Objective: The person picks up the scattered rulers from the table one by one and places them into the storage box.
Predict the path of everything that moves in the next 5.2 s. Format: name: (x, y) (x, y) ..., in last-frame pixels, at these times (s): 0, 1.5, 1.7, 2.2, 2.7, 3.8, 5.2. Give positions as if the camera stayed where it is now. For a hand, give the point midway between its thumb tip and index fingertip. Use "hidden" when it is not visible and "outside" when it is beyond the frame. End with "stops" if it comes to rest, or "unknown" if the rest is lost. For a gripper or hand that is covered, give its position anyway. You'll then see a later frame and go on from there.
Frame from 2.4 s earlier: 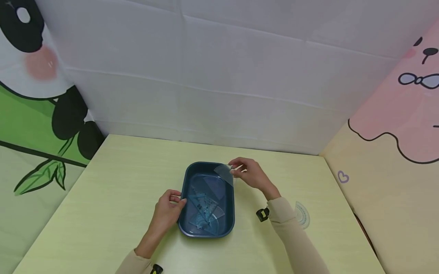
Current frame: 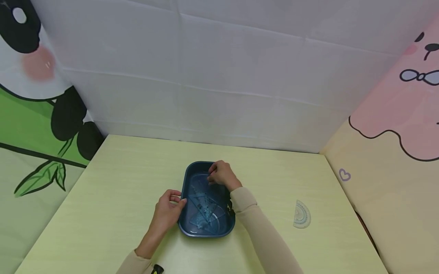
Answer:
right hand: (203, 175) (207, 180) (207, 178) (206, 175) (210, 175) (231, 178) (254, 185)

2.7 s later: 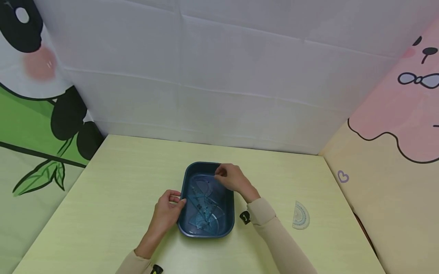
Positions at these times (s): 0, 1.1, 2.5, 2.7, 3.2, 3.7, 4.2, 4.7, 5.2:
right hand: (210, 175) (230, 179) (253, 186) (256, 188) (265, 191) (272, 196) (277, 201) (285, 205) (290, 209)

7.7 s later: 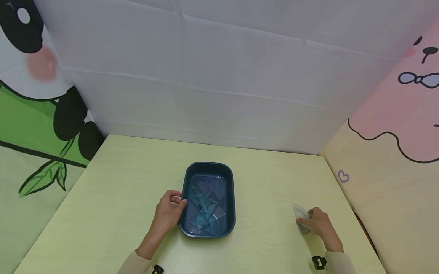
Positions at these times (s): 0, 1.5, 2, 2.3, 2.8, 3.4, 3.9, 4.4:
clear protractor with dark markings: (301, 218) (301, 219) (296, 219) (294, 217) (295, 218) (292, 215) stops
right hand: (298, 216) (293, 214) (295, 218) (287, 216) (282, 216) stops

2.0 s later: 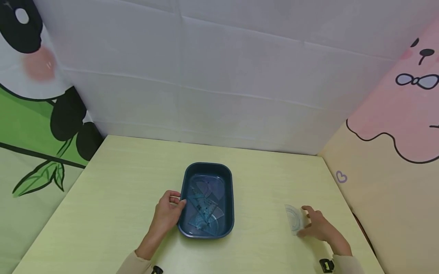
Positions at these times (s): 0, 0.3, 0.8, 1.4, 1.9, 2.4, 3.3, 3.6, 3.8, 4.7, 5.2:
clear protractor with dark markings: (295, 219) (293, 218) (294, 218) (291, 216) (290, 216) (290, 216) (291, 217) (292, 219) (294, 218) (288, 212) (285, 207)
right hand: (293, 218) (286, 216) (281, 217) (280, 214) (279, 215) (279, 215) (283, 211) (285, 208) (285, 207) (281, 200) (276, 195)

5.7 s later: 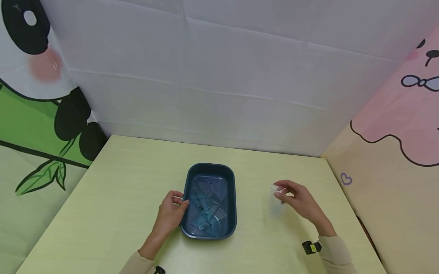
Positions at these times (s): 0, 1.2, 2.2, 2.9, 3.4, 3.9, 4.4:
clear protractor with dark markings: (277, 201) (245, 188) (224, 196) (220, 201) (218, 204) (216, 205) hidden
right hand: (268, 189) (236, 177) (216, 185) (209, 190) (207, 195) (208, 197) unknown

